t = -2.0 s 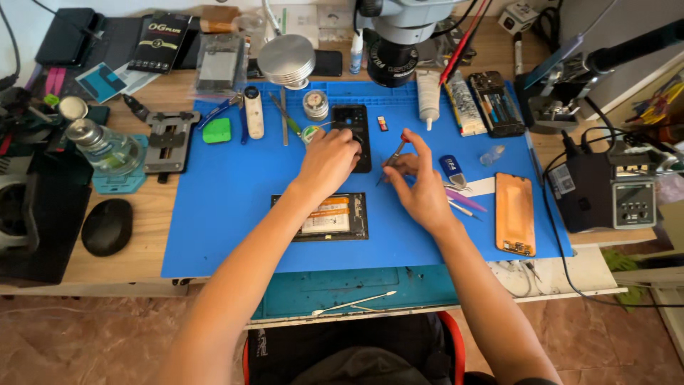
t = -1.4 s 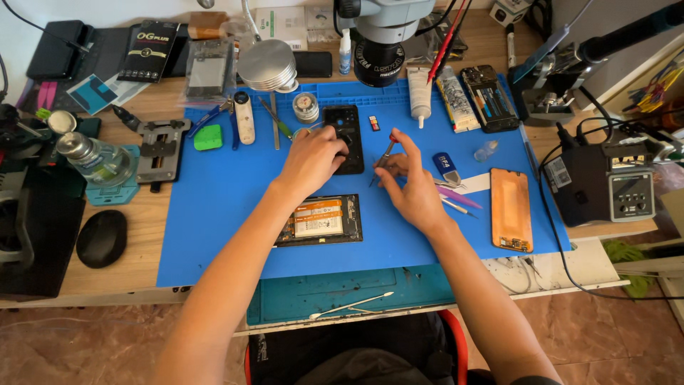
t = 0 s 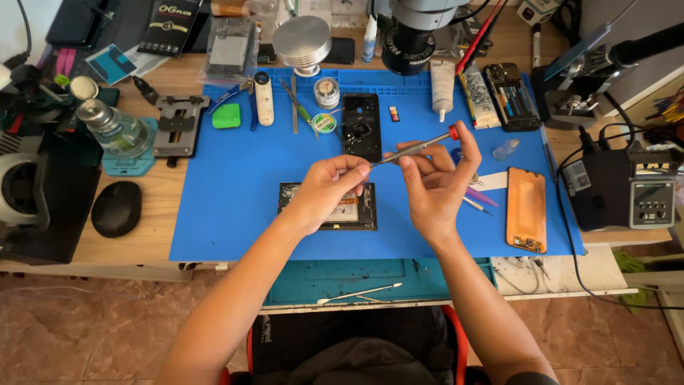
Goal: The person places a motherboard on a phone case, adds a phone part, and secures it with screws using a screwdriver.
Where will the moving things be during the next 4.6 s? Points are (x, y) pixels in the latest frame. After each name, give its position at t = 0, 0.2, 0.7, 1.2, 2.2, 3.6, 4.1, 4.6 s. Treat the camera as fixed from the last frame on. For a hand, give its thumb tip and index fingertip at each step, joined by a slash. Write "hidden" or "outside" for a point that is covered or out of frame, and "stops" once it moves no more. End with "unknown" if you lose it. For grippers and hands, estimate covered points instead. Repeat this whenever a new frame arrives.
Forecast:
red-capped precision screwdriver: (415, 149) (415, 153) (414, 154) (388, 175) (365, 198) (361, 199) (361, 197) (412, 167)
left hand: (366, 171)/(371, 171) (364, 174)/(371, 179) (363, 177)/(370, 182) (362, 206)/(367, 205) (352, 224)/(355, 219) (353, 224)/(357, 217) (356, 226)/(355, 221) (354, 224)/(359, 216)
right hand: (406, 159)/(462, 124) (403, 163)/(462, 128) (402, 165)/(461, 129) (384, 190)/(408, 143) (369, 211)/(362, 185) (361, 215)/(366, 194) (364, 213)/(356, 190) (416, 172)/(434, 144)

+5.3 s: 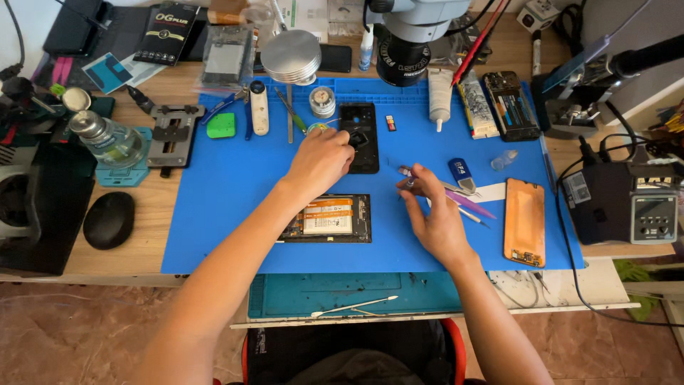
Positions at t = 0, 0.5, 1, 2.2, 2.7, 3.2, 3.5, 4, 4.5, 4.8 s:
red-capped precision screwdriver: (409, 182) (432, 170) (421, 182) (358, 176) (354, 182) (351, 176) (354, 174) (355, 177) (357, 173) (359, 174)
left hand: (354, 160)/(346, 160) (362, 185)/(361, 176) (366, 204)/(365, 186) (342, 197)/(352, 174) (340, 202)/(347, 195) (347, 209)/(348, 203) stops
right hand: (404, 192)/(416, 162) (422, 181)/(473, 143) (412, 190)/(474, 155) (353, 187)/(362, 152) (357, 190)/(350, 164) (352, 190)/(344, 153) (354, 189)/(353, 154) (363, 181)/(359, 155) (357, 183)/(360, 153) (354, 185)/(360, 160)

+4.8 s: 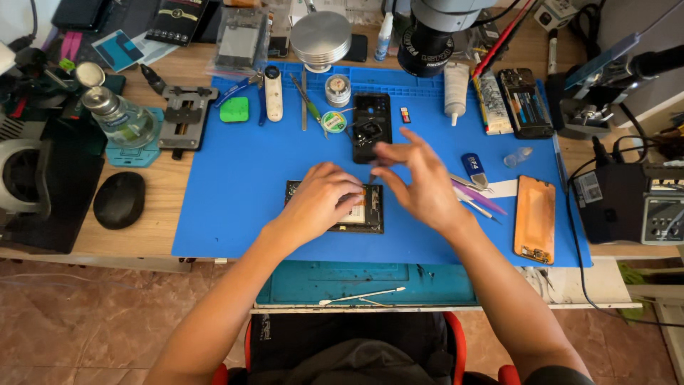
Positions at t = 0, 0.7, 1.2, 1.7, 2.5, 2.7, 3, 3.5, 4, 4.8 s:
red-capped precision screwdriver: (377, 163) (374, 161) (384, 161) (374, 166) (428, 142) (437, 144) (443, 145) (398, 160) (387, 162) (383, 165)
left hand: (358, 201)/(360, 196) (355, 191)/(359, 191) (361, 151)/(358, 148) (357, 146)/(350, 145) (373, 160)/(370, 145) (384, 169)/(384, 155) (385, 170)/(383, 154) (378, 184)/(384, 170) (367, 187)/(374, 174) (366, 138)/(358, 137)
right hand: (371, 173)/(379, 148) (372, 176)/(372, 148) (371, 172)/(385, 147) (371, 172)/(372, 149) (418, 150)/(466, 117) (432, 150)/(488, 119) (437, 153)/(496, 122) (395, 168)/(412, 134) (383, 171)/(390, 137) (382, 168)/(382, 145)

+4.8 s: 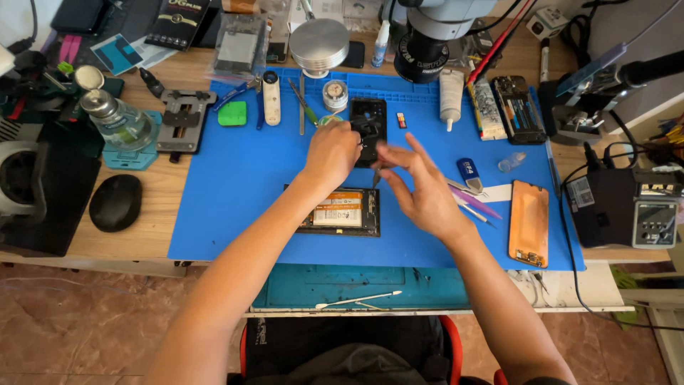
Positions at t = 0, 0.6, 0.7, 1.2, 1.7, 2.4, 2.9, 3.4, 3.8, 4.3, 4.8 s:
red-capped precision screwdriver: (378, 171) (382, 172) (384, 164) (382, 172) (376, 170) (423, 165) (415, 175) (380, 200) (385, 203) (384, 200) (392, 200)
left hand: (362, 144)/(354, 144) (358, 148)/(355, 147) (360, 158)/(358, 152) (360, 188)/(367, 175) (355, 199)/(362, 191) (371, 188)/(371, 171) (375, 201)/(374, 182) (363, 222)/(374, 203) (364, 232)/(364, 209) stops
right hand: (378, 173)/(378, 151) (378, 175)/(381, 154) (376, 175)/(384, 151) (381, 179)/(389, 155) (376, 181)/(380, 155) (419, 170)/(467, 140) (407, 183)/(447, 148) (383, 211)/(384, 177) (385, 209)/(393, 186) (380, 214)/(379, 188) (384, 215)/(390, 190)

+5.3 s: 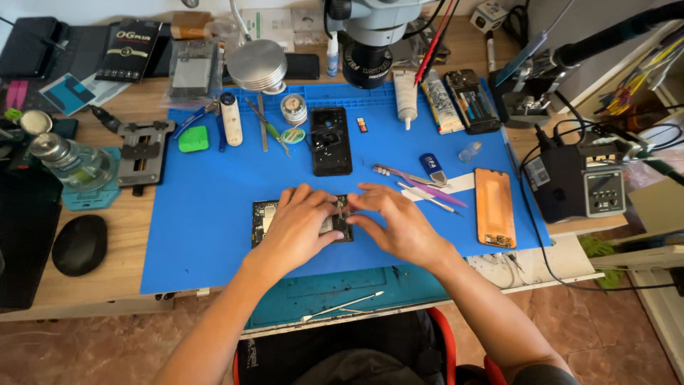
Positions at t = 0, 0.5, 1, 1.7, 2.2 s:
red-capped precision screwdriver: (351, 207) (392, 146) (400, 150) stops
opened phone with exposed battery: (302, 221) (303, 225) (298, 222) (296, 223) (314, 165)
left hand: (335, 237)/(333, 215) (315, 219)/(320, 194) (307, 240)/(304, 187) (298, 240)/(303, 160) (276, 184)/(276, 151)
right hand: (351, 221)/(351, 199) (400, 153)/(399, 145) (316, 245)/(317, 198) (295, 211)/(300, 199) (329, 169)/(324, 156)

